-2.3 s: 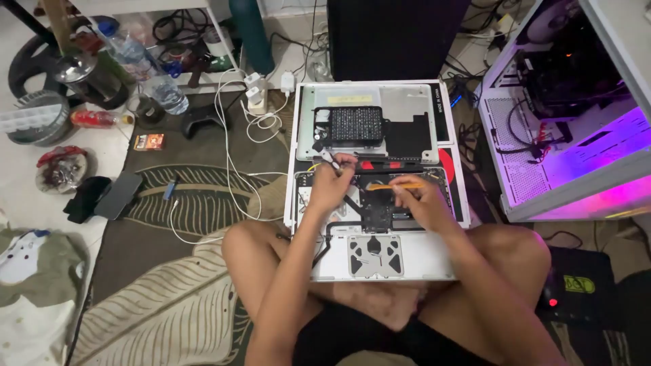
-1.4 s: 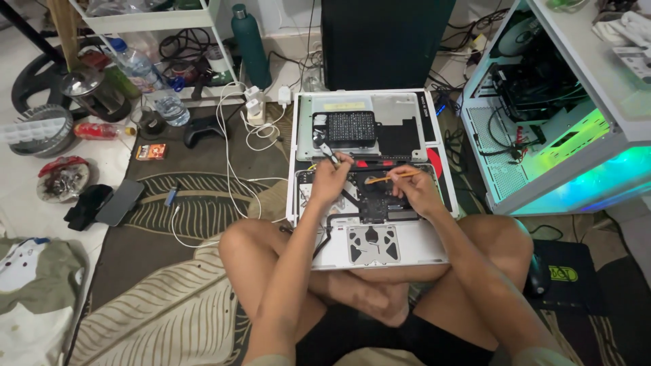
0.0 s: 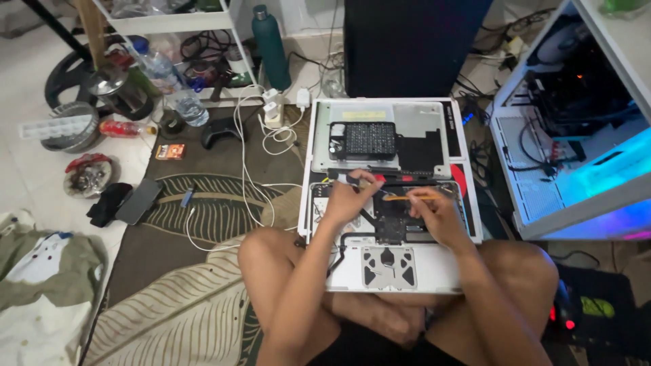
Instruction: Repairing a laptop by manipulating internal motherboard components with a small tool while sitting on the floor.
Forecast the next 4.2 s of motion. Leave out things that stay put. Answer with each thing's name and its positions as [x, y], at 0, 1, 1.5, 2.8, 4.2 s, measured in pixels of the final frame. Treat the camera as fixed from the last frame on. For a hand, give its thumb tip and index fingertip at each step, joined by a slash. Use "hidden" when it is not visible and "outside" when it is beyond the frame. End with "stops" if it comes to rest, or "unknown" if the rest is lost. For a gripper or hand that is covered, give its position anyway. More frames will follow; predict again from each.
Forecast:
small orange-handled brush: [409, 198] [412, 206] [413, 201] [412, 206] [409, 212]
right hand: [411, 200]/[406, 197] [406, 201]/[415, 229] [415, 204]/[409, 201] [411, 210]/[406, 211] [411, 209]/[411, 228]

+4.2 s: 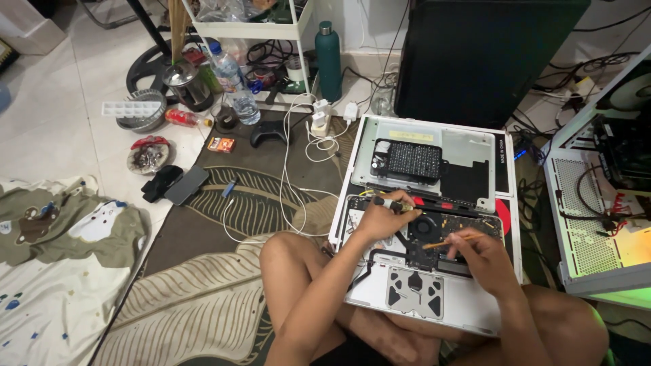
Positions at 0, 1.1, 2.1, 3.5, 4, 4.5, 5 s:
right hand: [452, 239]/[449, 258] [467, 234]/[456, 226] [466, 235]/[452, 233] [471, 239]/[457, 241] [464, 240]/[450, 246] stops

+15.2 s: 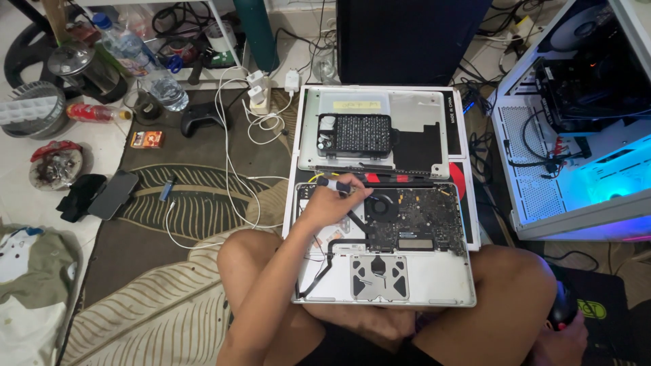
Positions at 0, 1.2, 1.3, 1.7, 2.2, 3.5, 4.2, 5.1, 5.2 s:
small orange-handled brush: hidden [405, 207] [410, 205] [405, 220] [405, 230] [417, 228] [423, 225] [413, 227] [411, 234]
left hand: [366, 192]/[362, 197] [367, 201]/[362, 192] [366, 200]/[361, 191] [365, 197]/[360, 191] [366, 204]/[361, 202] [367, 201]/[363, 198] [369, 201]/[365, 197] [364, 208]/[362, 207] [365, 210]/[363, 208]
right hand: [536, 314]/[577, 313] [406, 214]/[394, 204] [407, 211]/[395, 203] [408, 214]/[396, 217] [407, 225]/[398, 236] [419, 226]/[414, 238] [422, 223]/[416, 235] [414, 228]/[404, 235] [412, 230]/[404, 239]

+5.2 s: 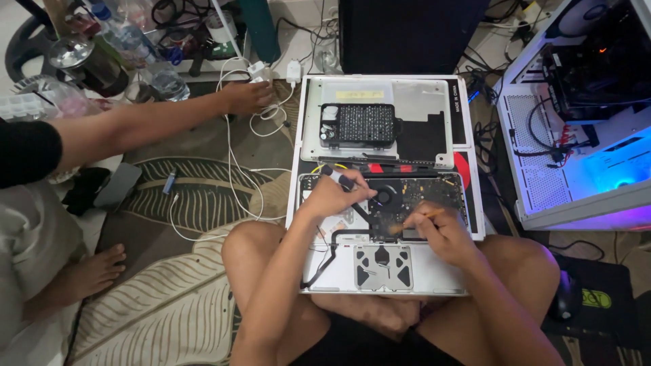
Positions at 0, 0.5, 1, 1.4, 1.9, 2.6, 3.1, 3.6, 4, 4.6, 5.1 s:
small orange-handled brush: [415, 221] [409, 232] [407, 233] [408, 225] [426, 219] [430, 203] [445, 194] [496, 182] [456, 204] [446, 209] [440, 194]
black and silver screwdriver: [338, 177] [339, 175] [339, 178] [340, 177] [338, 176] [337, 175] [335, 173] [323, 170] [285, 197] [321, 195] [339, 178]
left hand: [369, 197]/[367, 195] [369, 197]/[365, 197] [371, 197]/[366, 198] [371, 197]/[365, 197] [369, 196]/[364, 197] [370, 194]/[363, 196] [366, 188]/[359, 190] [341, 164]/[337, 167] [317, 187]/[315, 189] [358, 201]/[357, 203] [377, 182]/[373, 187]
right hand: [416, 216]/[408, 225] [403, 228]/[397, 239] [403, 230]/[398, 242] [406, 227]/[401, 237] [423, 214]/[418, 229] [431, 202]/[421, 209] [448, 191]/[438, 199] [493, 181]/[487, 176] [459, 196]/[447, 204] [452, 204]/[437, 208] [439, 193]/[431, 200]

